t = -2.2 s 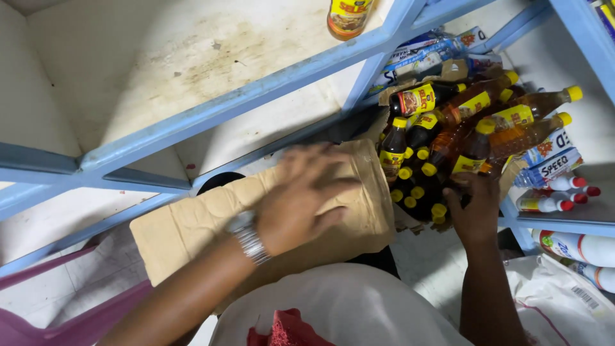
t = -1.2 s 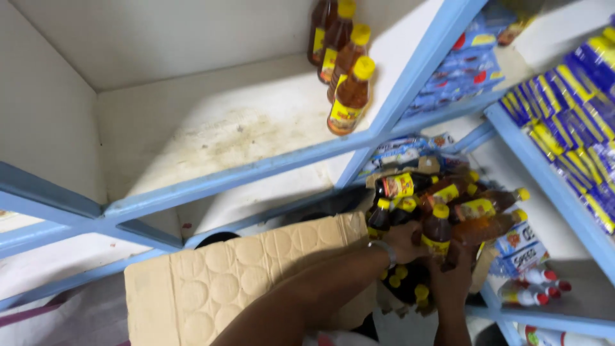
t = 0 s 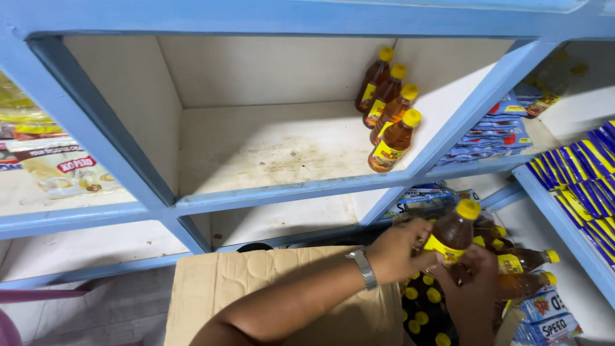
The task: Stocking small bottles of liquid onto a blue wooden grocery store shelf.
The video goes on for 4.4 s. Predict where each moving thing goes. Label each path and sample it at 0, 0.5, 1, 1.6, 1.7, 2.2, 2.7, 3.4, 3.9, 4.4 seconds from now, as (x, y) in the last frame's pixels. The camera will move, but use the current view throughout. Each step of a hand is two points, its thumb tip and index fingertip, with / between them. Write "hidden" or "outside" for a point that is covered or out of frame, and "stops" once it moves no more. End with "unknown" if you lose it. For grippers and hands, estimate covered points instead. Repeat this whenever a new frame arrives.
amber sauce bottle with yellow cap: (451, 235) (379, 172) (349, 144) (350, 141) (350, 139) (353, 133) (353, 113) (351, 92) (351, 86) (355, 84)
left hand: (440, 261)/(431, 232) (368, 200)/(361, 168) (341, 165)/(335, 138) (344, 162)/(335, 138) (344, 163)/(336, 138) (346, 158)/(339, 130) (345, 138)/(337, 112) (338, 120)/(333, 91) (333, 120)/(335, 100) (336, 117)/(337, 98)
right hand: (434, 266)/(465, 248) (370, 202)/(391, 179) (343, 168)/(359, 147) (351, 172)/(362, 154) (356, 169)/(365, 153) (350, 161)/(361, 156) (346, 141)/(357, 132) (341, 143)/(347, 120) (341, 136)/(351, 114) (344, 134)/(353, 114)

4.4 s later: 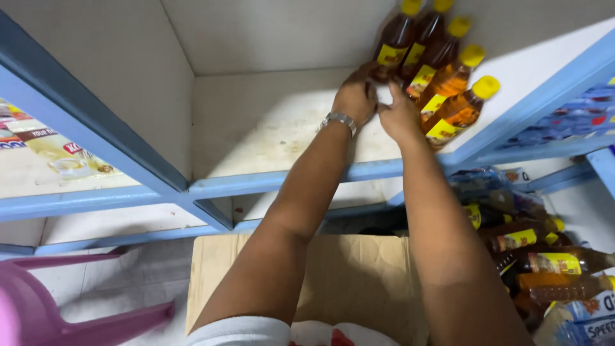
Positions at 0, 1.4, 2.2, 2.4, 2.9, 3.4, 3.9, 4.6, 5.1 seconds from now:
amber sauce bottle with yellow cap: hidden hidden (432, 268) (436, 269) (435, 273) (438, 269) (437, 277) (462, 267) (510, 266)
left hand: (370, 86)/(373, 62) (335, 161)/(339, 149) (448, 237)/(458, 223) (430, 255)/(455, 222) (441, 250)/(454, 229) (452, 262)/(455, 237) (450, 277)/(457, 260) (486, 278)/(499, 258) (533, 266)/(545, 238)
right hand: (378, 106)/(391, 82) (391, 231)/(390, 199) (441, 291)/(449, 271) (428, 288)/(449, 268) (418, 286)/(445, 270) (419, 290)/(448, 275) (423, 292)/(444, 280) (438, 273)/(464, 267) (485, 278)/(516, 273)

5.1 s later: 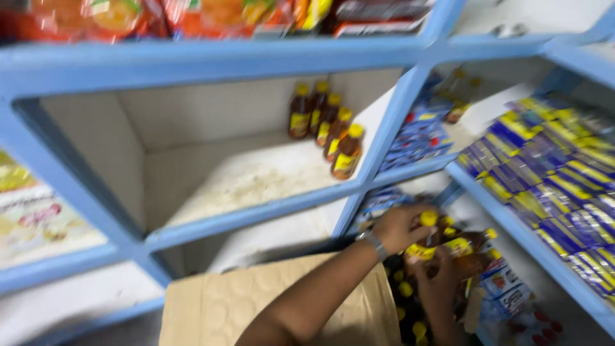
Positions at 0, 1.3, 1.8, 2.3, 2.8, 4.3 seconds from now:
amber sauce bottle with yellow cap: (423, 240) (313, 150) (313, 146) (317, 140) (315, 137) (316, 122)
left hand: (433, 232)/(435, 211) (311, 168)/(299, 137) (311, 164)/(300, 135) (313, 165)/(301, 152) (302, 164)/(300, 152) (317, 168)/(304, 140)
right hand: (414, 260)/(434, 249) (313, 174)/(322, 158) (312, 171)/(321, 157) (316, 165)/(328, 158) (319, 165)/(322, 160) (316, 165)/(320, 140)

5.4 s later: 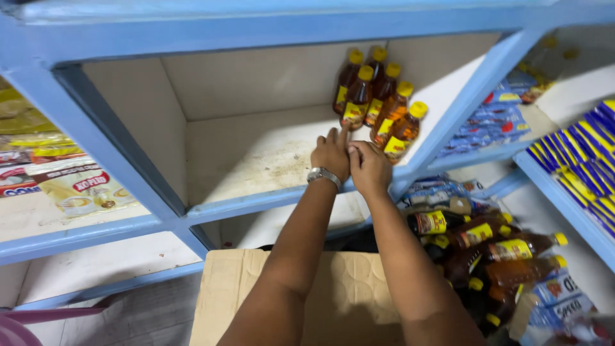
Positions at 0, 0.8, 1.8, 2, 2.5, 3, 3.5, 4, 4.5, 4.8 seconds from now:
amber sauce bottle with yellow cap: (521, 270) (521, 270) (521, 270) (521, 270) (517, 258) (511, 263) (492, 279) (505, 280) (515, 266) (511, 252)
left hand: (352, 150)/(346, 122) (337, 145)/(344, 126) (352, 160)/(354, 143) (358, 161)/(361, 143) (488, 256)/(492, 242) (483, 258)/(482, 249) (482, 265)/(483, 255) (497, 273)/(490, 258) (511, 278)/(502, 247) (496, 266)/(502, 227)
right hand: (351, 148)/(351, 144) (377, 186)/(370, 170) (412, 269)/(447, 237) (426, 263)/(462, 235) (498, 267)/(528, 268) (481, 266)/(515, 271) (476, 273)/(504, 265) (482, 278)/(504, 272) (487, 271)/(512, 267) (477, 266)/(508, 245)

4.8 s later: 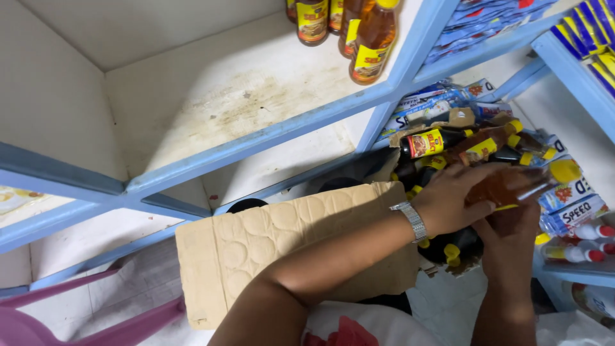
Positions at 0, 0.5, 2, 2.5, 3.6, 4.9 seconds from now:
amber sauce bottle with yellow cap: (514, 186) (408, 164) (323, 49) (322, 44) (325, 34) (325, 32)
amber sauce bottle with yellow cap: (543, 156) (543, 156) (543, 156) (543, 156) (543, 156) (522, 210)
left hand: (495, 210)/(504, 163) (390, 199)/(390, 143) (321, 86)/(301, 38) (315, 84)/(296, 43) (317, 85)/(302, 46) (456, 208)/(472, 197)
right hand: (472, 211)/(511, 183) (392, 195)/(423, 164) (321, 89)/(343, 51) (326, 95)/(339, 57) (324, 100)/(321, 71) (507, 238)/(532, 227)

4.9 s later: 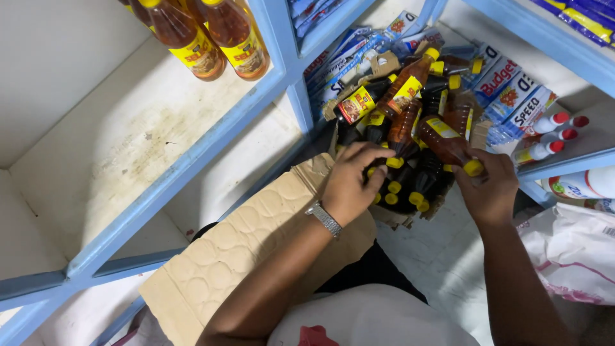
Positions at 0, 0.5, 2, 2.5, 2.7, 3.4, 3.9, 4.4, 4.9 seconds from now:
amber sauce bottle with yellow cap: (447, 142) (428, 157) (373, 164) (295, 162) (254, 154) (190, 99) (201, 85) (204, 75) (208, 73)
left hand: (382, 167)/(391, 151) (414, 196)/(409, 165) (400, 192)/(358, 137) (322, 186)/(271, 122) (279, 170)/(232, 130) (218, 125)/(167, 83) (228, 120)/(197, 85) (225, 121)/(192, 84) (213, 114)/(187, 85)
right hand: (454, 169)/(472, 150) (413, 165)/(427, 135) (406, 181)/(405, 166) (338, 166)/(340, 147) (304, 151)/(304, 133) (237, 114)/(235, 92) (230, 118)/(231, 82) (236, 106)/(238, 83) (243, 103)/(246, 87)

